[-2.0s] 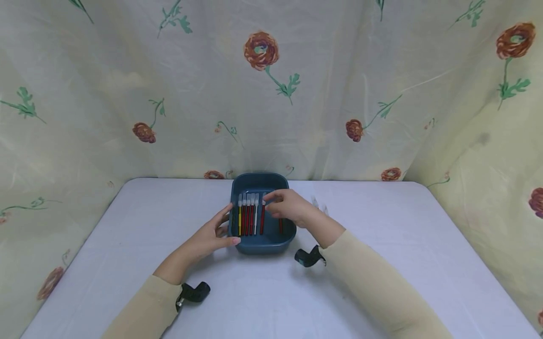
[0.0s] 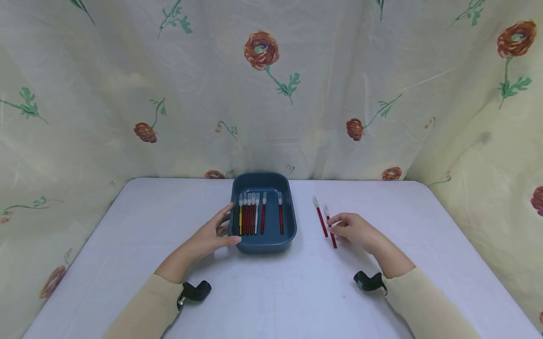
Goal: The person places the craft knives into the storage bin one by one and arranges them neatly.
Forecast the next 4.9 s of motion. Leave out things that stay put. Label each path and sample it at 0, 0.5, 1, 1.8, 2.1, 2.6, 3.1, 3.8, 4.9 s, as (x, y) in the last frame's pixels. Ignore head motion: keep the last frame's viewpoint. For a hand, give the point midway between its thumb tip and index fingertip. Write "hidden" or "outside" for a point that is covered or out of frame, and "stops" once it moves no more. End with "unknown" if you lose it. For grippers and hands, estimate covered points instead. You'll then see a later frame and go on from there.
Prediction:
red craft knife with clear cap: (330, 227) (332, 228) (335, 227) (338, 226) (338, 223) (331, 215) (315, 206) (292, 200) (271, 207)
right hand: (331, 224) (331, 227) (333, 230) (336, 230) (337, 224) (330, 214) (316, 207) (296, 200) (275, 202)

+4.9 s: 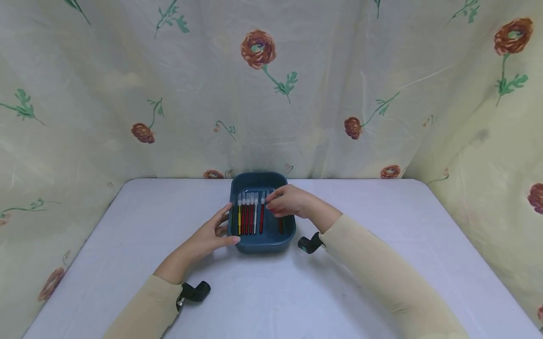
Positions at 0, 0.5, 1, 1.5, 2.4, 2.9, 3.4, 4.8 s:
right hand: (273, 202) (271, 204) (270, 206) (272, 204) (287, 197) (305, 197) (318, 209) (323, 222)

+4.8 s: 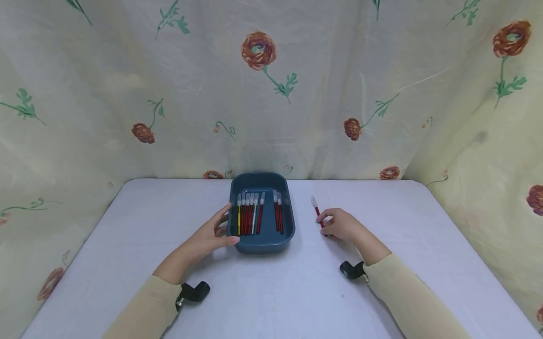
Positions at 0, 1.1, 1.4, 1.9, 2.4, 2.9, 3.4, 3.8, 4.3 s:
red craft knife with clear cap: (319, 216) (321, 218) (322, 214) (312, 205) (297, 201) (279, 202) (273, 206) (269, 209) (265, 212)
right hand: (322, 223) (324, 225) (324, 218) (315, 208) (302, 203) (285, 203) (278, 203) (273, 206) (271, 207)

